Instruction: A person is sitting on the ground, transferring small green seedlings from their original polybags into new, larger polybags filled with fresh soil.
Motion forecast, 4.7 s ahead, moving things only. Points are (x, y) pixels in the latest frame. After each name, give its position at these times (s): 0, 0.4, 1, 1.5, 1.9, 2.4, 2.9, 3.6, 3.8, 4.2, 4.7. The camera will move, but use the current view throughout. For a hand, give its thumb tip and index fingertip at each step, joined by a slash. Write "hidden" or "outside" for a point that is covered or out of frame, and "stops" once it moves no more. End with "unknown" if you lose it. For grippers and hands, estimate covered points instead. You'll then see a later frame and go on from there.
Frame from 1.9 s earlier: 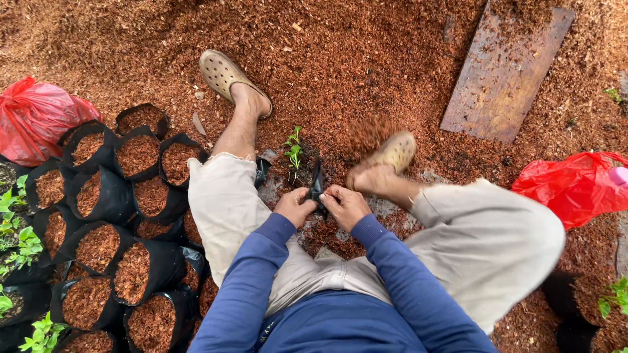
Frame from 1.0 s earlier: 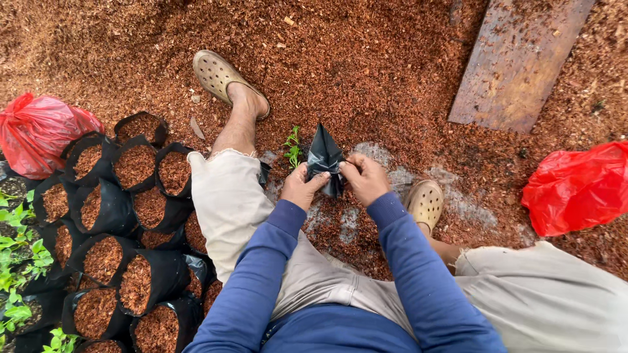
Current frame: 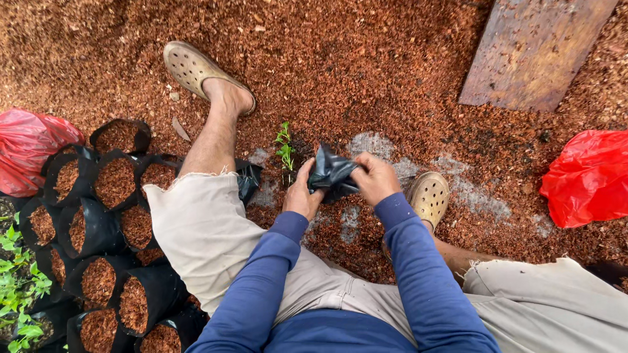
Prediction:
black plastic polybag: (332, 174) (331, 166) (330, 141) (318, 149) (318, 152) (338, 158) (347, 178) (357, 193) (356, 192) (355, 202) (354, 200)
left hand: (322, 195)/(312, 166) (310, 183)/(312, 159) (313, 159)/(312, 145) (308, 159)/(302, 154) (306, 170)/(303, 161) (324, 181)/(323, 167) (343, 200)/(349, 183) (339, 213)/(339, 202) (337, 214)/(338, 203) (343, 209)/(333, 197) (341, 205)/(332, 196)
right hand: (359, 173)/(355, 175) (350, 163)/(349, 161) (361, 118)/(360, 115) (366, 65)/(384, 68) (338, 140)/(343, 113) (382, 130)/(390, 117) (347, 195)/(362, 194) (349, 200)/(357, 192) (348, 211)/(351, 207) (328, 133)/(334, 133) (344, 150)/(351, 138)

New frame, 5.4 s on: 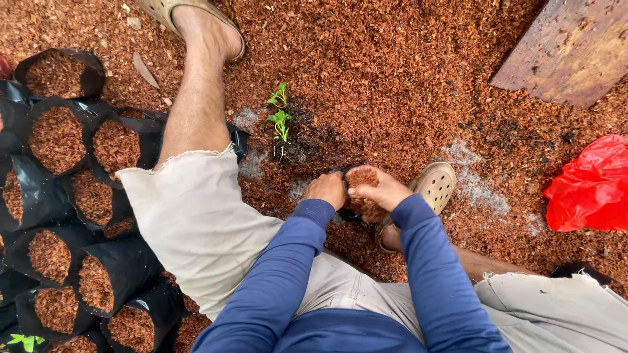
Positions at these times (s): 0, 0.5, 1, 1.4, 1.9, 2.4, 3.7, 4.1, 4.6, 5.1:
black plastic polybag: (353, 194) (358, 184) (356, 194) (349, 190) (347, 188) (346, 179) (349, 177) (347, 175) (348, 182) (340, 178)
left hand: (342, 188)/(341, 184) (338, 184)/(337, 182) (334, 199)/(329, 195) (334, 193)/(321, 189) (329, 199)/(322, 198) (325, 198)/(323, 198) (331, 178)/(322, 168) (363, 218)/(358, 201) (352, 223)/(348, 210) (347, 223)/(346, 212)
right hand: (350, 199)/(351, 176) (345, 205)/(344, 193) (374, 191)/(375, 186) (380, 179)/(384, 148) (359, 199)/(354, 181) (342, 201)/(344, 198) (348, 159)/(350, 166) (394, 69)/(418, 56) (370, 152)/(370, 136) (347, 183)/(346, 171)

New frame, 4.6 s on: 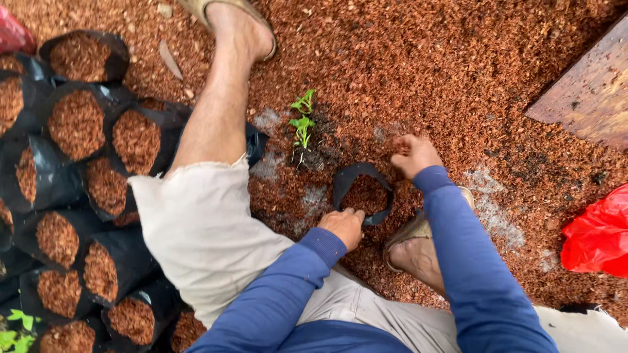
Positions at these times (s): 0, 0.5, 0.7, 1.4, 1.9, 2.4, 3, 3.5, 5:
green seedling with root ball: (302, 132) (302, 132) (302, 132) (301, 136) (291, 137) (332, 151) (359, 181) (355, 181) (331, 183)
left hand: (363, 237)/(360, 222) (358, 237)/(358, 225) (354, 232)/(354, 224) (313, 157)/(293, 148) (312, 162)/(289, 151) (368, 193)/(345, 152) (374, 207)/(368, 176) (386, 212)/(368, 178) (352, 211)/(328, 183)
right hand: (391, 167)/(392, 150) (364, 196)/(363, 184) (358, 209)/(356, 194) (382, 167)/(380, 164) (382, 162)/(380, 157) (373, 187)/(376, 165) (404, 220)/(396, 215) (392, 220)/(390, 200) (367, 204)/(358, 192)

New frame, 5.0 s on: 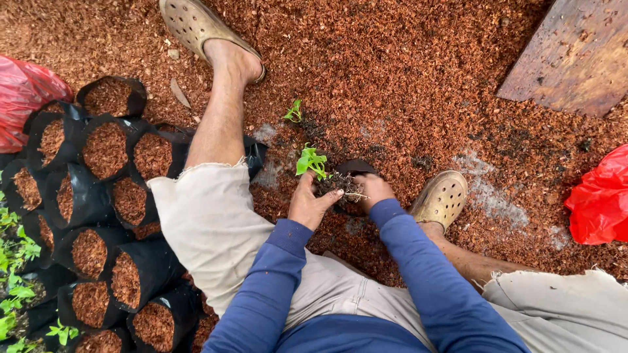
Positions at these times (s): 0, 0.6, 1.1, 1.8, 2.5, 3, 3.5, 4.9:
green seedling with root ball: (322, 173) (361, 196) (355, 209) (359, 197) (365, 200) (366, 197) (365, 204) (368, 216)
left hand: (343, 195)/(321, 176) (357, 205)/(354, 187) (346, 207)/(352, 192) (350, 203)/(349, 193) (360, 221)/(352, 193) (372, 216)/(361, 187) (368, 225)/(367, 198) (343, 189)/(335, 176)
right hand: (365, 199)/(356, 188) (380, 203)/(381, 191) (369, 196)/(358, 183) (381, 201)/(369, 191) (457, 94)/(479, 99) (334, 93)/(336, 71) (391, 169)/(399, 148) (368, 199)/(377, 181)

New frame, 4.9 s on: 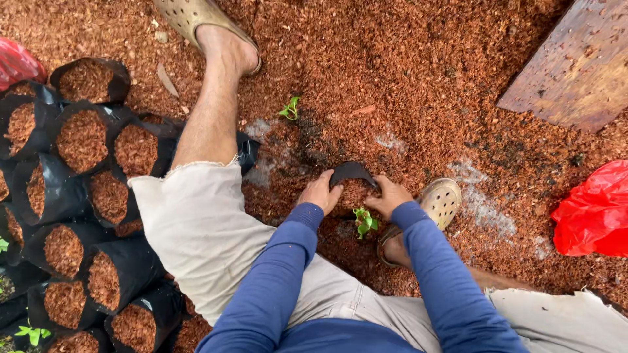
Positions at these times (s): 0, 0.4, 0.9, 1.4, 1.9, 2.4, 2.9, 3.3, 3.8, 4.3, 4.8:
black plastic polybag: (353, 190) (354, 180) (353, 181) (351, 184) (352, 180) (352, 180) (347, 180) (350, 181) (350, 176) (353, 175) (346, 166)
green seedling with root ball: (364, 220) (364, 220) (356, 191) (353, 191) (356, 194) (356, 192) (354, 193) (357, 189) (357, 181) (355, 187) (348, 185)
left hand: (339, 191)/(331, 176) (341, 199)/(333, 170) (357, 200)/(359, 188) (347, 205)/(349, 185) (347, 201)/(348, 190) (337, 199)/(347, 186) (342, 203)/(323, 187) (335, 194)/(325, 175) (332, 182)/(324, 165) (335, 168)/(343, 153) (339, 158)/(342, 149)
right hand: (365, 203)/(375, 185) (395, 175)/(391, 149) (380, 202)/(387, 189) (374, 204)/(374, 177) (368, 200)/(367, 182) (369, 206)/(366, 201) (362, 182)/(367, 167) (354, 175)/(354, 160) (361, 176)/(366, 162) (349, 170)/(355, 159) (392, 122)/(400, 115)

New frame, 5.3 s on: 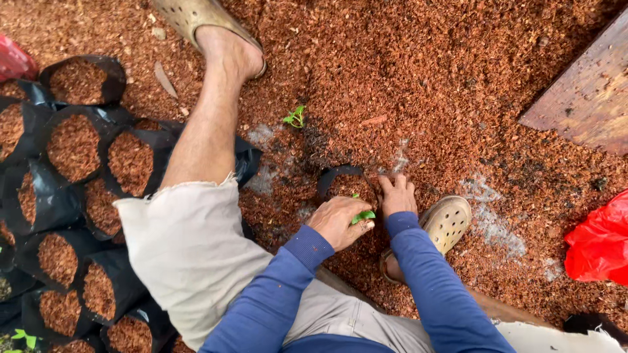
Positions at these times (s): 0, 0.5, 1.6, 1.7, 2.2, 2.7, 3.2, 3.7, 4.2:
left hand: (371, 228)/(373, 213) (359, 221)/(362, 212) (334, 217)/(346, 183) (338, 223)/(354, 188) (348, 213)/(350, 203) (346, 214)/(349, 186) (330, 207)/(325, 182) (341, 191)/(342, 170) (346, 175)/(346, 160)
right hand: (380, 200)/(382, 182) (359, 194)/(363, 178) (397, 103)/(409, 85) (388, 115)/(396, 99) (378, 231)/(378, 212) (361, 224)/(364, 194) (369, 214)/(378, 200) (368, 193)/(380, 185) (367, 159)/(370, 154)

